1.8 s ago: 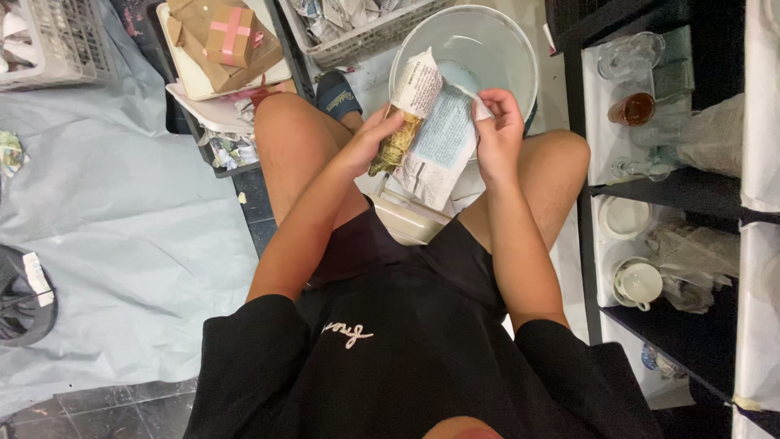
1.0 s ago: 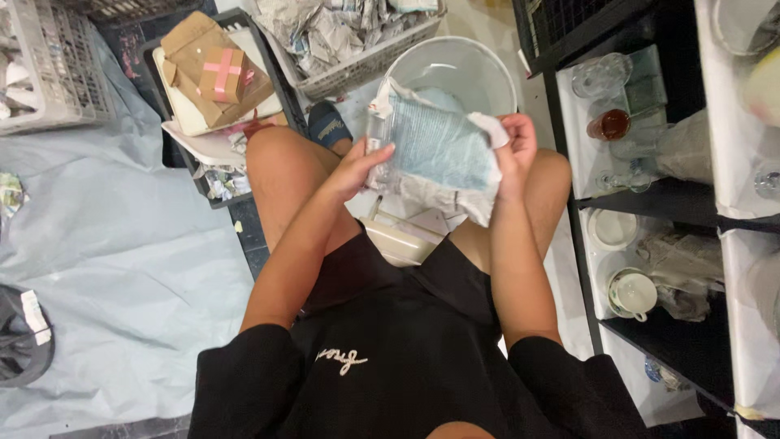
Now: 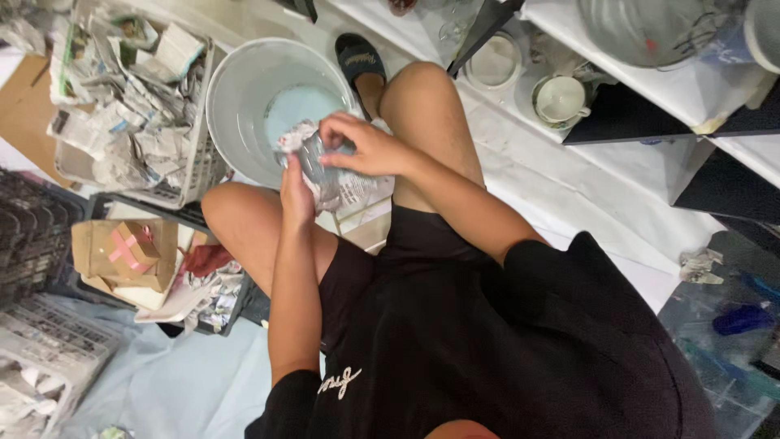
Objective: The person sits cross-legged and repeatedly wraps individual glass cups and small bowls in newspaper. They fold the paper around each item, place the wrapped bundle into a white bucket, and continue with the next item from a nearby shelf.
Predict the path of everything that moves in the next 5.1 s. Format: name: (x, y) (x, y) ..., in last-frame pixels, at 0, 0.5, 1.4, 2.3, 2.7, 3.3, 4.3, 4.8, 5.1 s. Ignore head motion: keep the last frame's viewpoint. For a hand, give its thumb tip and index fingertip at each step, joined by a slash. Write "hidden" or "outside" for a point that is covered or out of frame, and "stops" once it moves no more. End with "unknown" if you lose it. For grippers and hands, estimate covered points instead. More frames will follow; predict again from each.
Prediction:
newspaper sheet with blue panel and yellow photo: (331, 177) (322, 155) (316, 176) (288, 222) (249, 176) (261, 189) (273, 191) (250, 167) (272, 189)
small clear glass: (313, 165) (460, 83) hidden hidden hidden hidden hidden hidden hidden
left hand: (287, 156)/(307, 144) (317, 157)/(322, 144) (325, 165)/(321, 152) (242, 221)/(220, 195) (227, 212)/(211, 198) (237, 207)/(234, 201) (223, 200)/(224, 191) (235, 203)/(225, 194) (236, 213)/(229, 214)
right hand: (317, 164)/(323, 143) (486, 80)/(501, 71) (513, 5)/outside (284, 166)/(279, 163) (283, 131)/(297, 146) (284, 141)/(284, 146) (287, 149)/(281, 139) (283, 143)/(278, 136) (289, 148)/(285, 150)

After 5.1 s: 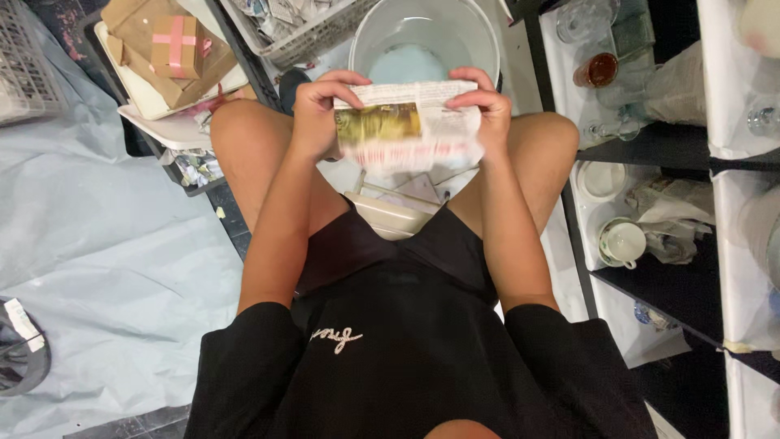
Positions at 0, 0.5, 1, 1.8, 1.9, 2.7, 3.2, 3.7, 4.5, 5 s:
newspaper sheet with blue panel and yellow photo: (408, 124) (400, 113) (408, 82) (390, 71) (388, 75) (394, 66) (392, 73) (387, 132) (405, 83) (404, 113)
left hand: (363, 112)/(360, 108) (363, 99)/(360, 92) (364, 85)/(369, 77) (348, 69)/(351, 60) (347, 68)/(349, 59) (331, 60)/(341, 58) (334, 64)/(340, 58) (367, 91)/(373, 89) (378, 96)/(379, 83) (371, 99)/(377, 98)
right hand: (451, 108)/(449, 106) (441, 97)/(449, 71) (457, 81)/(466, 57) (433, 106)/(443, 76) (432, 110)/(438, 82) (435, 121)/(449, 69) (437, 114)/(464, 54) (415, 130)/(413, 124) (438, 95)/(437, 86) (449, 96)/(449, 71)

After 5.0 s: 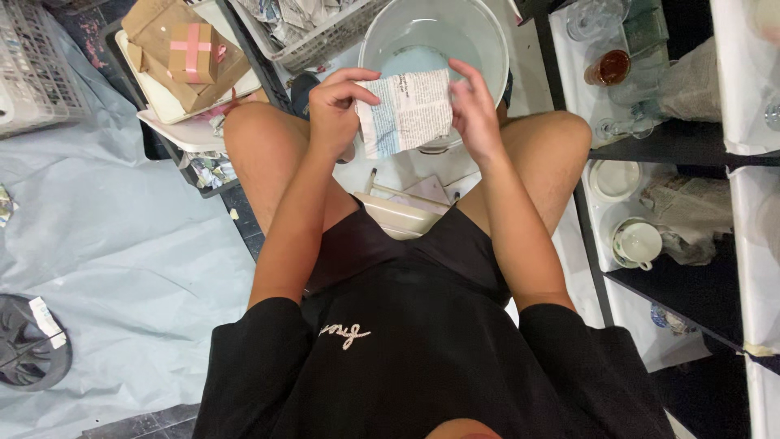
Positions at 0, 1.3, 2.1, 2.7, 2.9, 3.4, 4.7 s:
newspaper sheet with blue panel and yellow photo: (405, 112) (409, 150) (417, 125) (417, 107) (410, 121) (410, 116) (396, 143)
left hand: (371, 99)/(377, 98) (411, 116)/(408, 109) (415, 111)/(413, 105) (395, 107)/(400, 93) (382, 106)/(397, 106) (376, 108)/(393, 108) (392, 120)/(392, 120)
right hand: (450, 94)/(449, 69) (429, 105)/(428, 100) (445, 117)/(451, 103) (431, 114)/(429, 99) (444, 114)/(431, 104) (423, 111)/(424, 97) (414, 118)/(413, 122)

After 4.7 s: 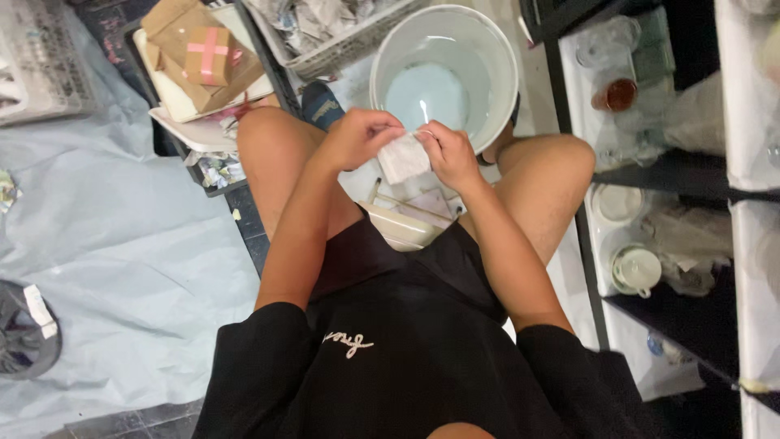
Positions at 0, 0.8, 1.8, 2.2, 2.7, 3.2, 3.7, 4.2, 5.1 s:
newspaper sheet with blue panel and yellow photo: (403, 156) (402, 127) (413, 131) (409, 120) (412, 128) (417, 128) (417, 130) (418, 129) (495, 8)
left hand: (400, 134)/(400, 133) (392, 130)/(391, 115) (391, 126)/(402, 131) (400, 111)/(403, 92) (403, 110)/(407, 111) (408, 120)/(418, 109) (401, 131)/(413, 124) (410, 123)/(423, 105) (394, 129)/(387, 97)
right hand: (421, 132)/(421, 136) (415, 122)/(417, 111) (429, 120)/(425, 121) (426, 122)/(423, 111) (424, 121)/(416, 116) (431, 117)/(422, 115) (428, 120)/(420, 111) (430, 130)/(427, 119) (480, 14)/outside

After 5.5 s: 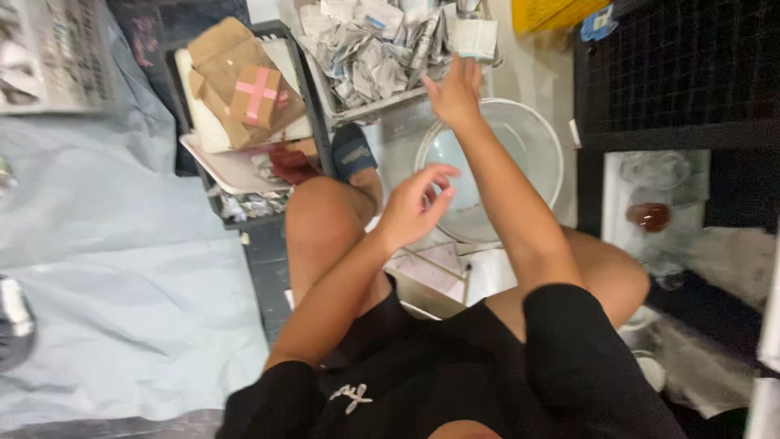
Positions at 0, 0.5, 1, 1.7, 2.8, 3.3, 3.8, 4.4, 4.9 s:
large printed newspaper sheet: hidden hidden hidden hidden hidden (691, 430) (607, 329) (452, 170) (461, 198)
left hand: (449, 193)/(453, 172) (493, 203)/(504, 192) (523, 246)/(542, 239) (537, 249)/(556, 245) (540, 250)/(566, 240) (558, 267)/(585, 260) (524, 337)/(557, 283) (425, 224)/(452, 206) (444, 221)/(447, 211)
right hand: (423, 74)/(456, 43) (534, 149)/(561, 117) (665, 342)/(711, 334) (605, 354)/(640, 363) (684, 326)/(719, 331) (662, 396)/(730, 435) (632, 357)/(752, 341) (449, 249)/(505, 201) (458, 212)/(478, 181)

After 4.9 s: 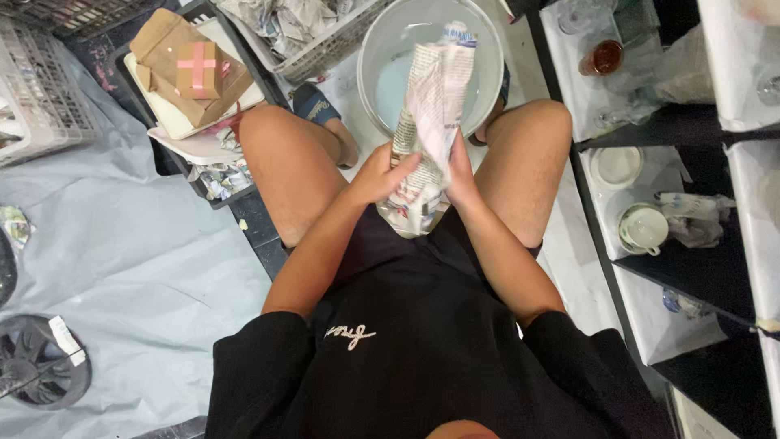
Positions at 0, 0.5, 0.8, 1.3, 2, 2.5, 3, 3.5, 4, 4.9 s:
large printed newspaper sheet: (427, 134) (439, 127) (443, 115) (435, 98) (373, 131) (414, 162) (436, 135) (614, 196) (621, 217) (617, 189)
tall clear glass: hidden (448, 188) (443, 178) (451, 162) (440, 277) (449, 267) (446, 261) (654, 244) (656, 169) hidden
left hand: (416, 160)/(419, 152) (336, 112)/(339, 99) (436, 234)/(442, 228) (425, 179)/(427, 152) (422, 239)/(433, 237) (434, 245)/(445, 235) (466, 261)/(475, 250) (590, 283)/(614, 272) (595, 304)/(634, 290) (587, 278)/(637, 259)
right hand: (429, 149)/(441, 115) (478, 131)/(444, 114) (488, 123)/(456, 107) (488, 123)/(453, 125) (430, 167)/(445, 133) (413, 225)/(415, 208) (468, 294)/(467, 213) (606, 258)/(674, 224) (644, 191)/(704, 181) (680, 164)/(705, 168)

